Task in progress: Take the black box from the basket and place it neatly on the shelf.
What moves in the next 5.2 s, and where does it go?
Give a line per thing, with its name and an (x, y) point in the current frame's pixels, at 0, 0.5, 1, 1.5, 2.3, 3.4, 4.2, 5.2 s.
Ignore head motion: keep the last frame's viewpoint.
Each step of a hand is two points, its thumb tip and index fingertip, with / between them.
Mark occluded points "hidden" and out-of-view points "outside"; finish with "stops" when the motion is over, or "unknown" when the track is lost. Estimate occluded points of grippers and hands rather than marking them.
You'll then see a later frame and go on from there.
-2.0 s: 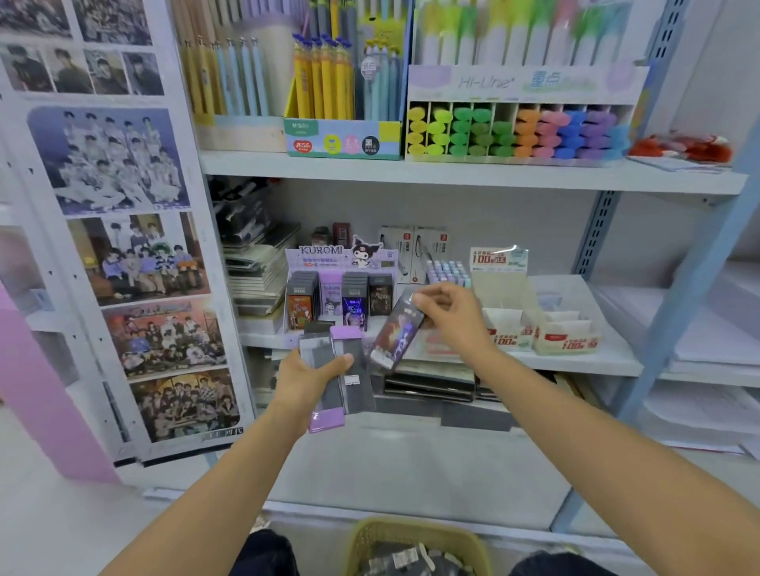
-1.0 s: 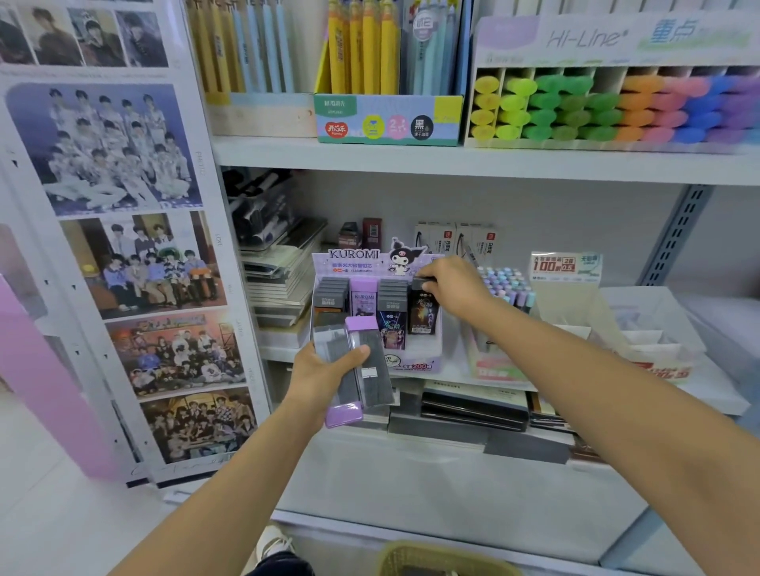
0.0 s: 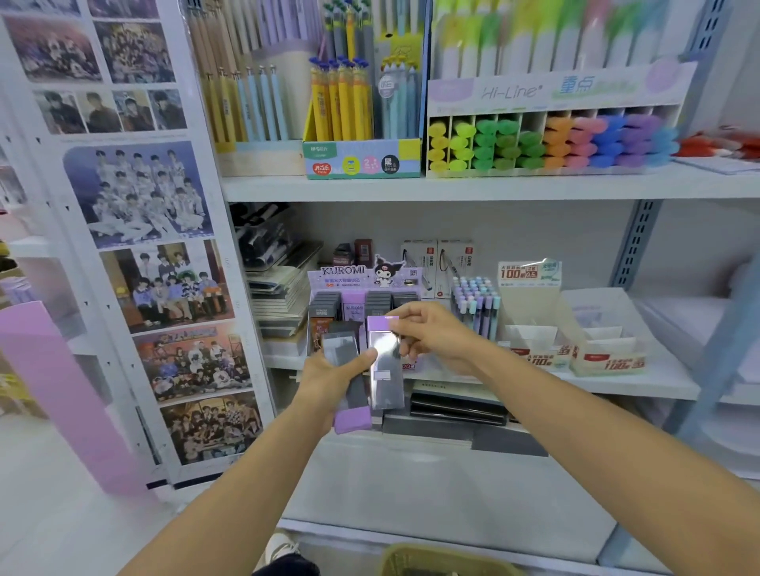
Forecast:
black box with orange artwork: (344, 330) hidden hidden hidden hidden hidden hidden (328, 344)
purple-capped Kuromi case: (385, 362) (412, 341) (416, 312) (404, 311) (346, 304) (343, 310) (351, 317) (351, 317)
purple-capped Kuromi case: (347, 384) (359, 383) (343, 381) (339, 369) (307, 365) (315, 362) (373, 361) (369, 364)
purple-capped Kuromi case: hidden hidden hidden (328, 382) (291, 379) (297, 377) (349, 401) (326, 400)
left hand: (377, 351)/(364, 346) (374, 345)/(375, 353) (345, 362)/(347, 360) (341, 350)/(341, 352) (311, 344)/(308, 348) (317, 339)/(310, 343) (350, 336)/(366, 361) (361, 373)/(349, 362)
right hand: (389, 325)/(384, 322) (414, 324)/(415, 300) (413, 299)/(411, 286) (404, 296)/(397, 284) (346, 290)/(340, 283) (352, 295)/(344, 287) (400, 358)/(389, 337) (361, 332)/(353, 311)

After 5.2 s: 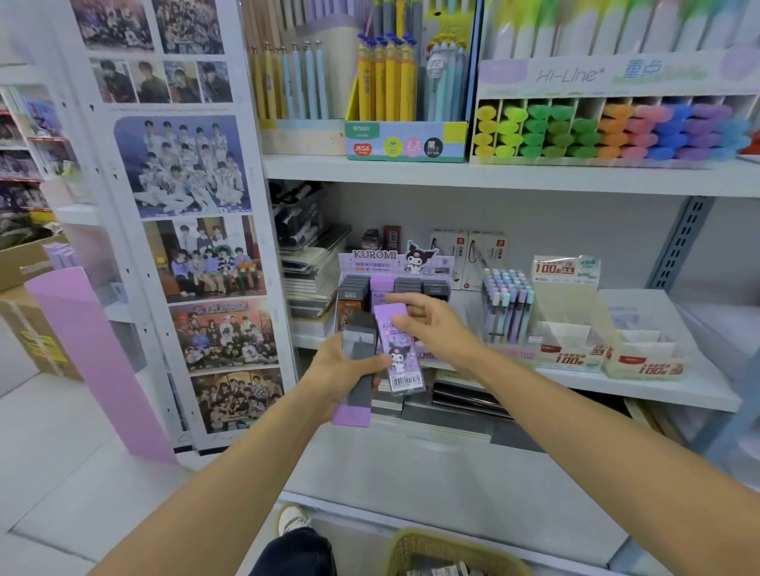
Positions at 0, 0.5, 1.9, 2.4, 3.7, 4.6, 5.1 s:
black box with orange artwork: (360, 325) (319, 322) (364, 344) (372, 337) (326, 338) (360, 328) (414, 326)
purple-capped Kuromi case: (399, 348) (381, 287) (381, 290) hidden hidden hidden hidden
purple-capped Kuromi case: (355, 380) (333, 348) (393, 340) (402, 313) (377, 302) stops
left hand: (391, 356)/(378, 345) (339, 329)/(338, 320) (390, 339)/(383, 334) (363, 293)/(396, 316) (341, 339)/(336, 331) (372, 348)/(368, 330) (392, 319)/(380, 342)
right hand: (393, 316)/(385, 295) (387, 272)/(386, 263) (402, 300)/(398, 294) (426, 326)/(417, 319) (382, 293)/(380, 284) (376, 285)/(370, 273) (438, 301)/(432, 295)

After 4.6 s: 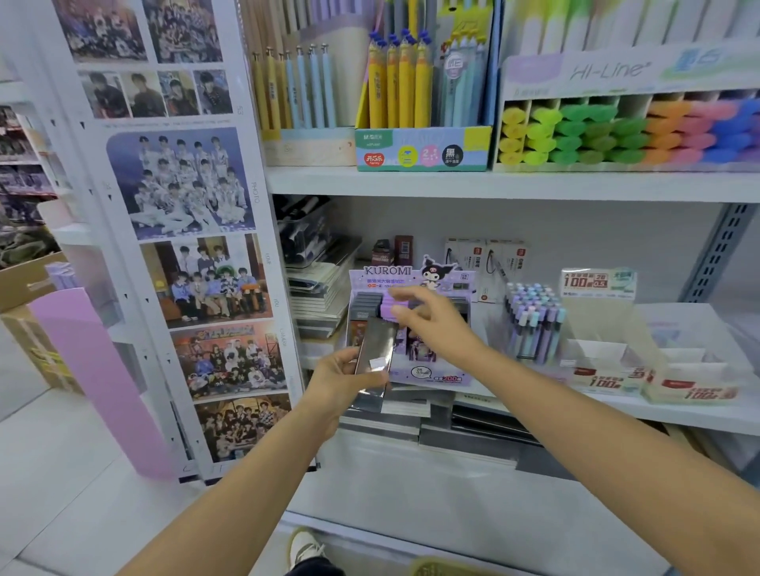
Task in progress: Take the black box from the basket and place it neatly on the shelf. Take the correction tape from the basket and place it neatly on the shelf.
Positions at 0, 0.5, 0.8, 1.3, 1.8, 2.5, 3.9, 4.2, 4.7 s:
black box with orange artwork: (375, 354) (437, 355) (457, 374) (469, 377) (464, 328) (452, 330) stops
left hand: (390, 378)/(384, 357) (412, 348)/(400, 374) (442, 367)/(430, 365) (463, 378)/(455, 360) (425, 404)/(430, 352) (419, 403)/(438, 356) outside outside outside
right hand: (393, 307)/(386, 293) (465, 329)/(458, 323) (472, 400)/(461, 381) (476, 340)/(469, 323) (471, 315)/(467, 303) (459, 320)/(449, 291) outside outside outside

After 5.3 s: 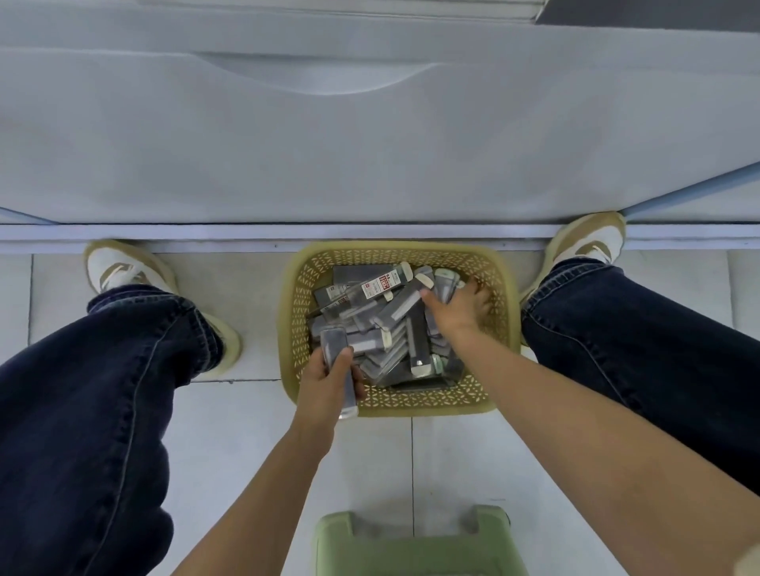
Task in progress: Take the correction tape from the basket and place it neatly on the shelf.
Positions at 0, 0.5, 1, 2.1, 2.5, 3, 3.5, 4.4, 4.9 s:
gray case with green cap: hidden (433, 302) (451, 324) outside hidden hidden hidden hidden hidden
gray case with green cap: hidden hidden (460, 334) (687, 376) hidden hidden hidden hidden hidden
gray case with white cap: (340, 371) (344, 373) (356, 375) hidden hidden hidden hidden hidden hidden
left hand: (349, 350)/(352, 351) (356, 355)/(356, 354) (370, 350)/(369, 353) unknown
right hand: (422, 288)/(470, 281) (420, 298)/(442, 282) (451, 300)/(457, 294) unknown

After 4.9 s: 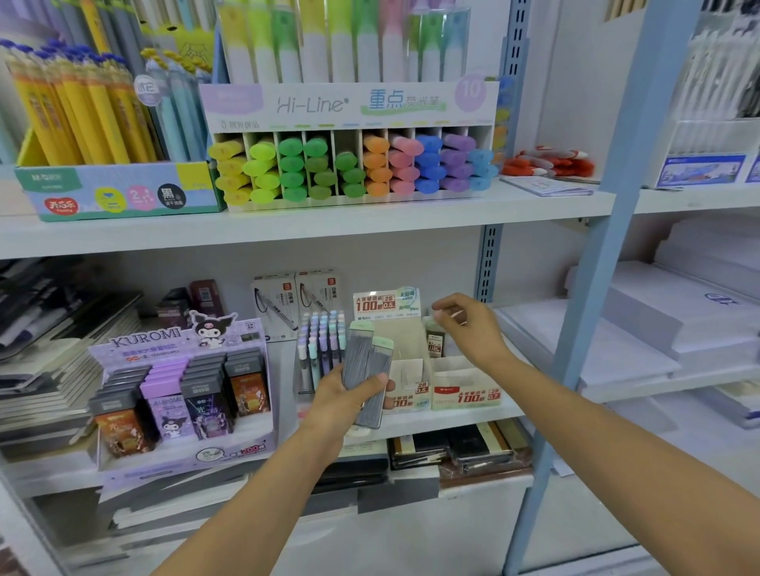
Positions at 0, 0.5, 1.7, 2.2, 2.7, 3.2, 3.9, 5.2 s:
gray case with green cap: (375, 380) (414, 367) (443, 336) (439, 340) (435, 344) (435, 344) hidden hidden
gray case with green cap: (357, 355) (380, 360) (387, 358) (413, 355) (454, 322) (445, 331) hidden hidden
gray case with white cap: hidden hidden hidden hidden (389, 375) (391, 372) (405, 380) (398, 357)
clear gray case with white label: hidden hidden (368, 359) (392, 359) (375, 360) (376, 356) (392, 359) (339, 366)
left hand: (386, 376)/(379, 363) (411, 368)/(406, 366) (395, 368)/(389, 361) (425, 370)/(412, 359) (391, 361)/(399, 354) (397, 359)/(398, 352) (414, 362)/(412, 354) (359, 369)/(359, 362)
right hand: (437, 312)/(434, 307) (427, 332)/(420, 329) (447, 324)/(437, 309) (417, 321)/(413, 322) (474, 315)/(476, 291) (450, 321)/(441, 306) (414, 341)/(407, 338) (400, 329)/(398, 317)

